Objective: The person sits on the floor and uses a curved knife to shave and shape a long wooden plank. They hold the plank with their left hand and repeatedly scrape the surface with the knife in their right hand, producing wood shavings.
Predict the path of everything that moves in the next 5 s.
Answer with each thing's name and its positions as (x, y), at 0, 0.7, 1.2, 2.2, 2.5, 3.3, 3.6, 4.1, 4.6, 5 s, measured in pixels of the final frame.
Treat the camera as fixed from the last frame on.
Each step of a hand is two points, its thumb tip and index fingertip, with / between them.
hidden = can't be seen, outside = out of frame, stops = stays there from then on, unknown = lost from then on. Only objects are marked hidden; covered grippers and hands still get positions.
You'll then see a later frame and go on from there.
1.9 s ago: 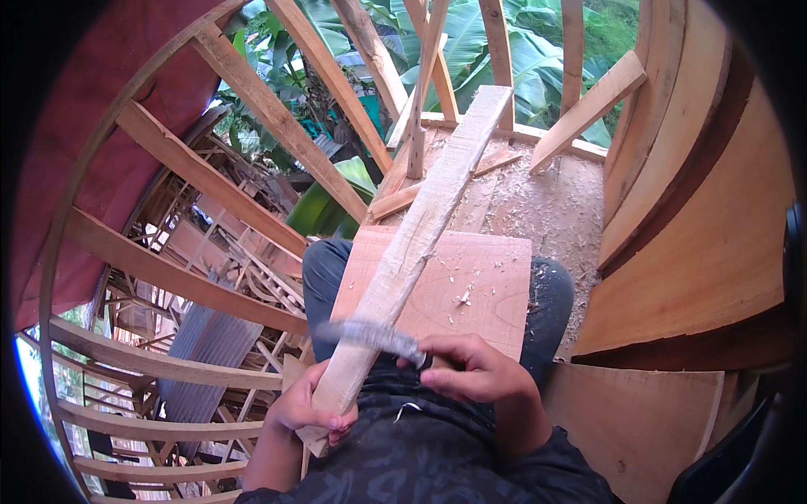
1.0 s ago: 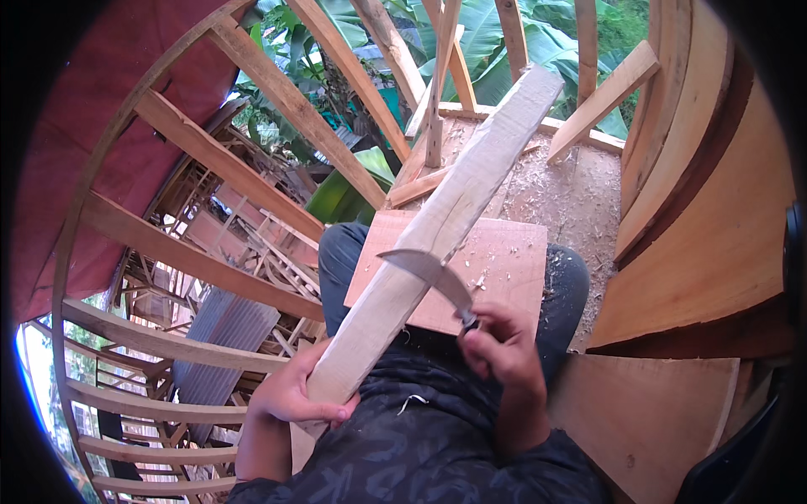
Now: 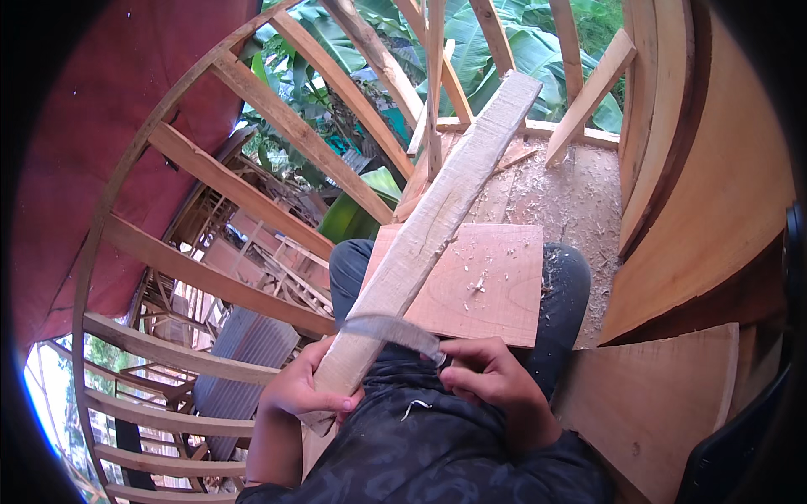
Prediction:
long pale wooden plank: (431, 227) (436, 231) (434, 239) (441, 245) (450, 254) (448, 249) (428, 249) (437, 254) (443, 260) (436, 263)
curved knife with wooden handle: (411, 336) (452, 280) (454, 273) (463, 283) (462, 301) (463, 300) (545, 250) (435, 320) (465, 304) (444, 312)
left hand: (353, 406)/(368, 349) (357, 410)/(371, 352) (360, 415)/(374, 356) (362, 419)/(378, 365) (353, 426)/(374, 372) (350, 425)/(375, 371) (343, 419)/(365, 367) (350, 424)/(371, 370) stops
right hand: (455, 356)/(439, 341) (475, 333)/(464, 312) (472, 324)/(470, 299) (482, 330)/(474, 311) (484, 360)/(470, 339) (488, 345)/(469, 342) (518, 300)/(510, 290) (478, 344)/(460, 347) (477, 349)/(464, 346) (464, 349)/(449, 347)

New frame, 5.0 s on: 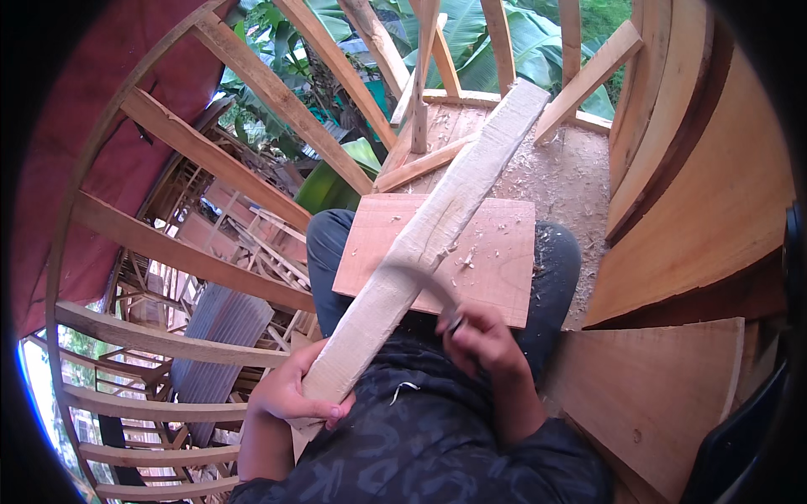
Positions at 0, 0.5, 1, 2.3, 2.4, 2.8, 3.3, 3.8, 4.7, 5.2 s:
long pale wooden plank: (429, 236) (422, 221) hidden (429, 205) (434, 204) (467, 227) (454, 212) (464, 213) (489, 229) (489, 215)
curved knife with wooden handle: (435, 289) (451, 261) (423, 291) (439, 251) (443, 253) (513, 247) (463, 249) (470, 247) (527, 261) (470, 268)
right hand: (456, 329)/(440, 326) (466, 322)/(450, 314) (454, 328)/(436, 320) (454, 315)/(451, 288) (453, 315)/(453, 289) (490, 298)/(498, 284) (462, 313)/(456, 298) (473, 303)/(474, 292) (504, 289)/(512, 283) (481, 304)/(484, 290)

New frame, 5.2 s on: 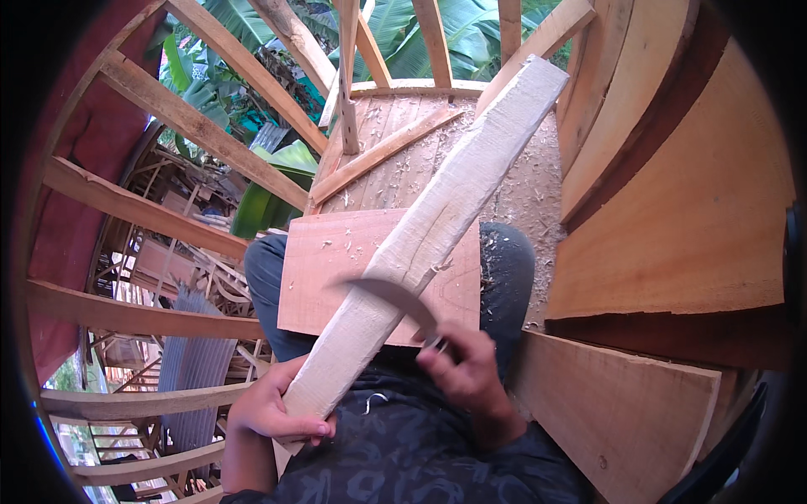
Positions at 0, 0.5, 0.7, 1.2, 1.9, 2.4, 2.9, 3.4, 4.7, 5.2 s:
long pale wooden plank: (422, 239) (407, 217) (402, 212) (399, 214) (404, 233) (394, 225) (404, 210) (394, 210) (395, 276) (382, 259)
curved knife with wooden handle: (409, 304) (424, 255) (426, 257) (431, 254) (422, 274) (418, 272) (376, 310) (361, 332) (416, 302) (419, 288)
left hand: (331, 429)/(343, 370) (325, 420)/(337, 356) (322, 420)/(333, 353) (324, 424)/(332, 358) (327, 433)/(336, 370) (319, 430)/(327, 373) (318, 422)/(323, 361) (309, 440)/(302, 375) (311, 463)/(304, 399) (315, 469)/(308, 402)
right hand: (425, 341)/(427, 325) (413, 321)/(417, 302) (422, 320)/(423, 302) (434, 311)/(448, 290) (429, 319)/(437, 301) (416, 325)/(424, 304) (402, 335)/(408, 314) (398, 330)/(407, 321) (404, 334)/(438, 333) (403, 325)/(437, 326)

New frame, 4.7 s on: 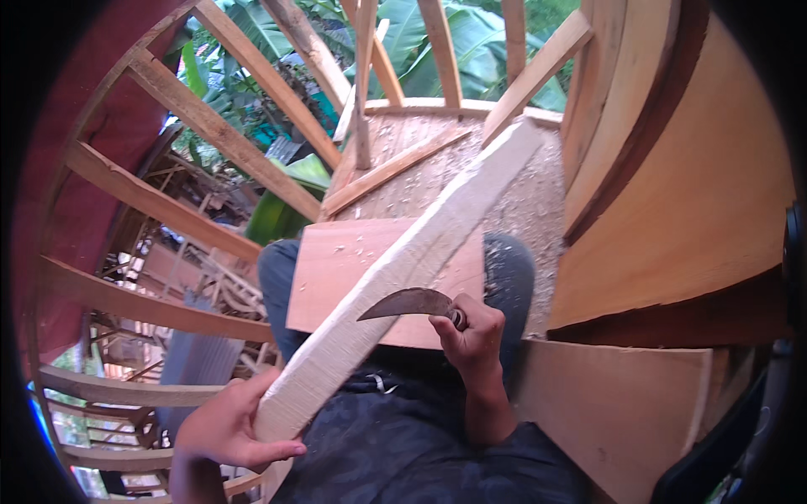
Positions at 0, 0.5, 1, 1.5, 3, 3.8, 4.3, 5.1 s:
long pale wooden plank: (403, 273) (393, 256) (381, 252) (398, 252) (409, 274) (396, 272) (383, 263) (404, 203)
curved knife with wooden handle: (422, 302) (425, 289) (462, 259) (479, 293) (426, 323) (388, 335) (380, 342) (414, 277)
left hand: (314, 448)/(312, 386) (318, 453)/(316, 388) (316, 451)/(312, 384) (299, 480)/(297, 409) (313, 462)/(319, 404) (300, 463)/(313, 400) (298, 453)/(311, 390) (304, 393)/(318, 350)
right hand: (410, 332)/(442, 334) (409, 322)/(442, 326) (419, 308)/(445, 322) (464, 313)/(468, 335) (432, 387)/(428, 370) (413, 399)/(397, 376) (414, 372)/(401, 348) (420, 322)/(434, 293)

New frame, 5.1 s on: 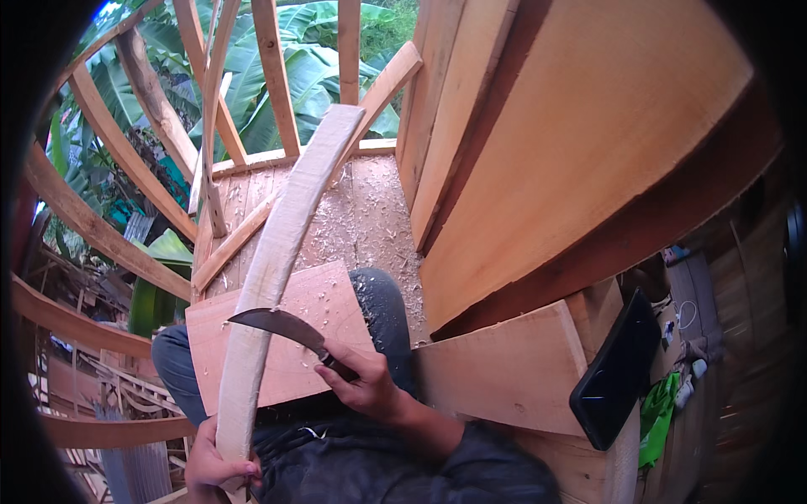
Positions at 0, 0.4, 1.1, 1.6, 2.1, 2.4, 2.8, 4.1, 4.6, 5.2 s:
long pale wooden plank: (270, 267) (297, 234) (300, 248) (289, 233) (231, 240) (270, 241) (258, 215) (266, 254) (308, 255) (324, 261)
curved knife with wooden handle: (299, 331) (315, 297) (280, 297) (248, 332) (249, 325) (292, 248) (235, 234) (286, 288) (310, 325) (328, 309)
left hand: (253, 466)/(245, 425) (248, 427)/(251, 407) (243, 411)/(249, 377) (245, 416)/(249, 376) (235, 430)/(231, 394) (245, 434)/(242, 397) (231, 402)/(231, 363) (227, 458)/(244, 389) (246, 476)/(265, 394) (240, 486)/(260, 406)
right hand: (319, 369)/(321, 340) (329, 317)/(341, 301) (288, 320)/(322, 321) (279, 322)/(331, 327) (279, 304)/(342, 307) (290, 293)/(357, 295) (242, 271)/(316, 270) (368, 303)/(405, 263) (431, 304)/(452, 266) (434, 326)/(477, 296)

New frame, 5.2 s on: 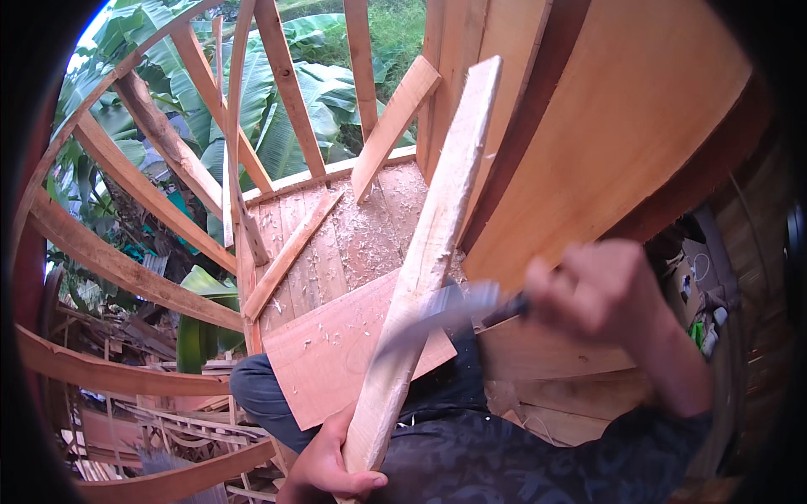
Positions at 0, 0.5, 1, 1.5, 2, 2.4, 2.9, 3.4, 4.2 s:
long pale wooden plank: (422, 271) (431, 253) (438, 256) (441, 242) (426, 244) (430, 234) (452, 237) (451, 235) (450, 243)
curved knife with wooden handle: (456, 306) (478, 253) (471, 262) (462, 282) (463, 313) (471, 251) (487, 274) (481, 264) (496, 253)
left hand: (389, 477)/(382, 405) (395, 471)/(384, 401) (397, 469)/(390, 397) (390, 469)/(384, 396) (383, 458)/(380, 382) (386, 454)/(387, 380) (409, 457)/(400, 383) (405, 457)/(403, 378) (414, 452)/(407, 377)
right hand: (534, 301)/(559, 277) (540, 281)/(565, 259) (543, 274)/(557, 241) (528, 346)/(540, 321) (517, 332)/(543, 307) (523, 300)/(551, 287) (549, 297)/(563, 277) (544, 290)/(565, 283) (560, 296)/(565, 292)

